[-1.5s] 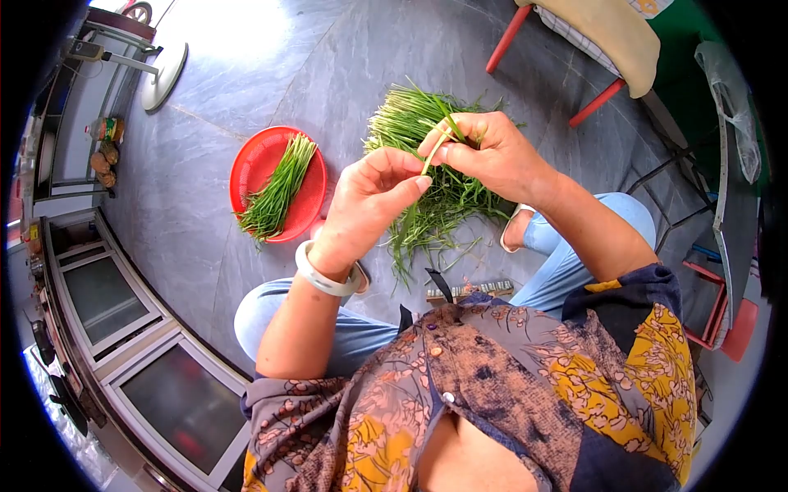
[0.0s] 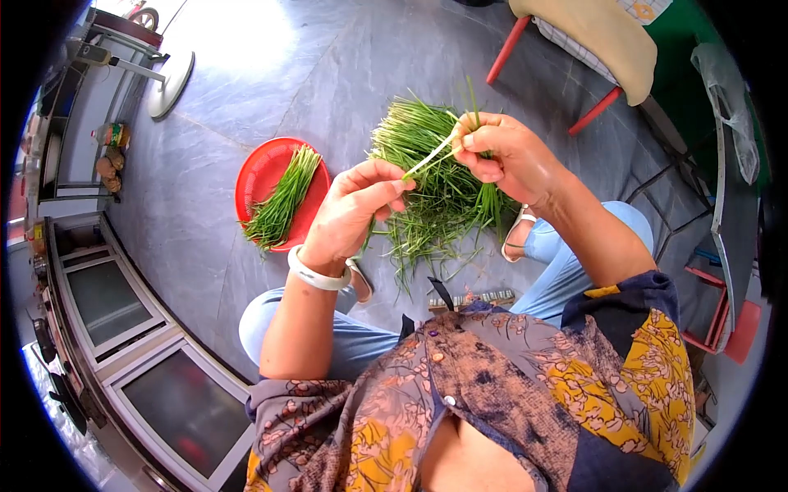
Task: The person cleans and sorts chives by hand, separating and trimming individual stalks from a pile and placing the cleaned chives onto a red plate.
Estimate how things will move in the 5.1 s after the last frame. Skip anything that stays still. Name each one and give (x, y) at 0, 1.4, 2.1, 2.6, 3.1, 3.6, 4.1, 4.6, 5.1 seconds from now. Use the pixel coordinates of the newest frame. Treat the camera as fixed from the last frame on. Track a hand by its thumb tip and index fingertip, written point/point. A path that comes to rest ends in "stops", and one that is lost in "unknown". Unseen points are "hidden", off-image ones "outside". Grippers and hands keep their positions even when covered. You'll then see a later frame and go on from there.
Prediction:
small bunch of chives: (465, 148) (424, 162) (539, 100) (571, 81) (490, 123) (446, 179) (450, 211) (436, 213) (422, 200)
left hand: (397, 183)/(402, 177) (415, 166)/(430, 170) (435, 204)/(447, 218) (413, 201)/(423, 210) (409, 142)/(405, 115) (465, 176)/(477, 182) (471, 199)/(478, 215) (457, 203)/(468, 218) (436, 184)/(453, 199)
right hand: (467, 142)/(460, 147) (421, 149)/(408, 161) (576, 34)/(565, 38) (614, 33)/(602, 32) (485, 79)/(462, 107) (436, 140)/(431, 143) (465, 119)/(426, 128) (490, 60)/(460, 66) (453, 118)/(438, 123)

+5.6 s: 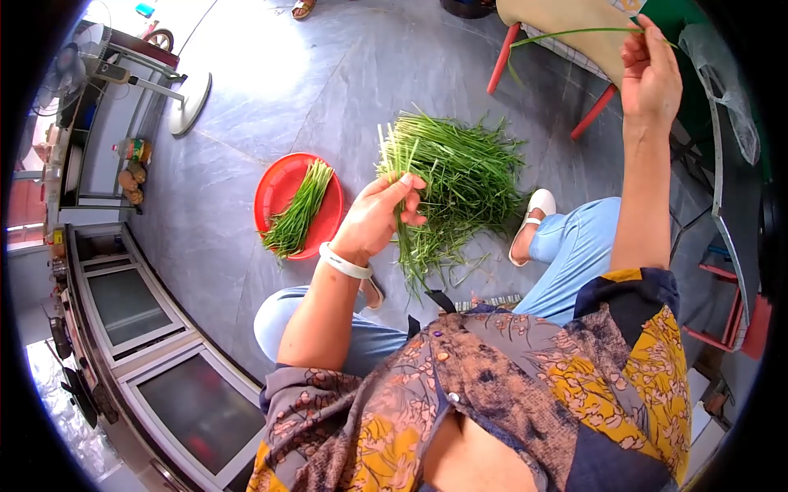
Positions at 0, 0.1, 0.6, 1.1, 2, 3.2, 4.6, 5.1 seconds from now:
small bunch of chives: (400, 203) (397, 202) (415, 178) (425, 179) (329, 188) (296, 186) (295, 175) hidden
single chive stalk: (585, 31) (558, 54) (443, 173) (438, 183) hidden hidden hidden hidden
left hand: (407, 178)/(422, 186) (403, 175)/(418, 181) (423, 156)/(442, 160) (433, 163)/(451, 168) (325, 167)/(341, 174) (308, 189)/(295, 185) (316, 167)/(313, 161) (422, 138)/(421, 127)
right hand: (648, 31)/(632, 18) (590, 32)/(575, 27) (440, 128)/(442, 145) (434, 143)/(442, 162) (455, 141)/(443, 141) (431, 162)/(422, 156) (435, 108)/(438, 110) (434, 127)/(447, 130)

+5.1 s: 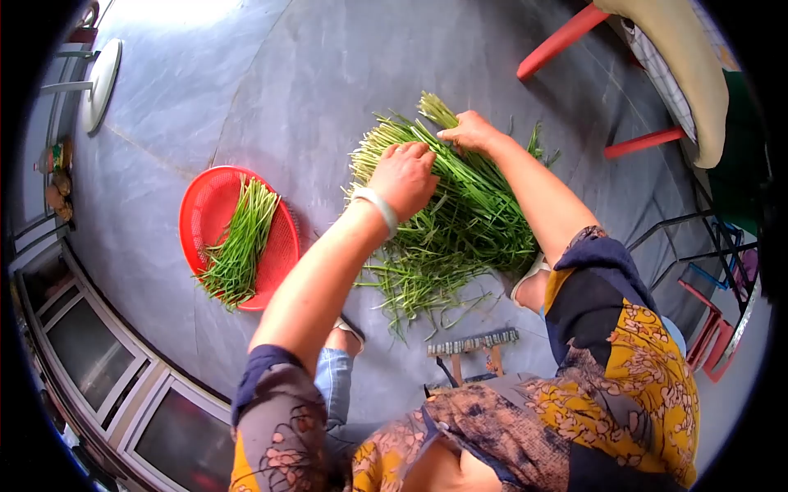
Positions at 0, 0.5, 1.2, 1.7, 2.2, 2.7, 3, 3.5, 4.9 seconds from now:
thick bunch of chives: (461, 133) (447, 140) (466, 135) (493, 134) (717, 89) (719, 321) (689, 415) (708, 378) (708, 398)
left hand: (435, 177)/(434, 156) (431, 193)/(428, 171) (439, 180)/(433, 157) (466, 187)/(447, 165) (464, 189)/(451, 151) (631, 424)/(626, 418) (634, 432)/(626, 435) (631, 432)/(629, 422) outside
right hand: (436, 135)/(449, 137) (428, 151)/(433, 143) (452, 138)/(446, 134) (474, 124)/(470, 128) unknown

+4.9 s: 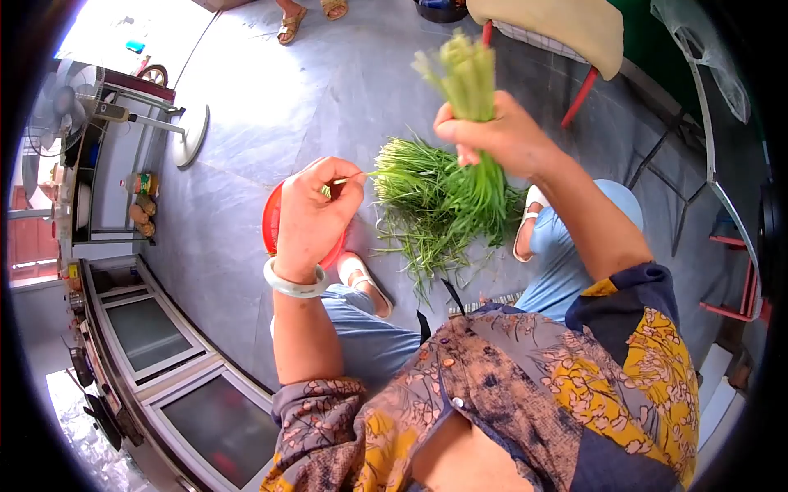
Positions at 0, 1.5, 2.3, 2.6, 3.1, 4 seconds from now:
thick bunch of chives: (478, 141) (437, 172) (444, 170) (453, 169) (451, 181) (425, 194)
single chive stalk: hidden hidden (400, 167) (370, 166) (342, 171) (376, 167)
left hand: (357, 181)/(359, 181) (370, 145)/(379, 155) (386, 154)/(394, 164) (344, 144)/(352, 150) (305, 147)/(317, 149) (354, 148)/(360, 146)
right hand: (443, 130)/(441, 131) (407, 181)/(408, 181) (418, 171)/(423, 178) (420, 161)/(424, 165) (421, 175)/(411, 163) (392, 185)/(384, 181)

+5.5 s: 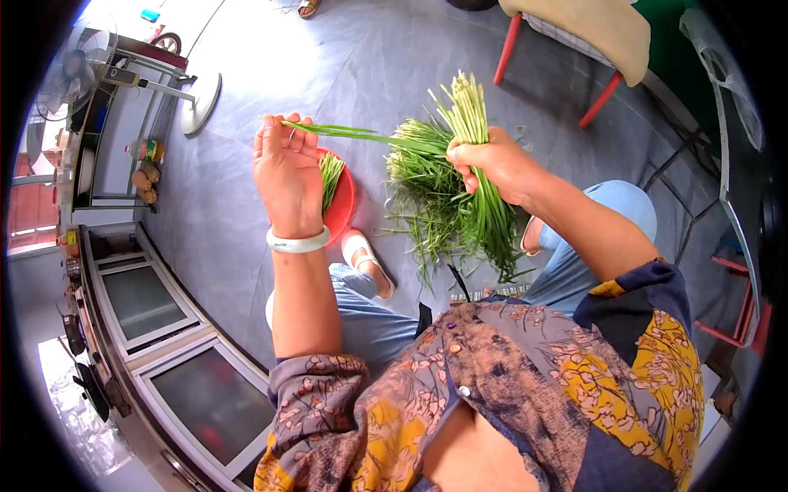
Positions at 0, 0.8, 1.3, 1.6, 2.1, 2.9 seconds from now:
thick bunch of chives: (479, 166) (460, 204) (442, 176) (436, 170) (437, 142) (442, 243)
single chive stalk: (332, 130) (276, 220) (302, 186) (305, 179) hidden hidden
left hand: (268, 122)/(280, 121) (275, 197)/(274, 201) (311, 174)/(312, 176) (317, 170)/(316, 162) (392, 115)/(410, 103) (484, 268)/(497, 259)
right hand: (452, 155)/(457, 162) (444, 214)/(438, 212) (430, 189)/(432, 181) (421, 177)/(428, 171) (412, 118)/(409, 133) (432, 224)/(417, 196)

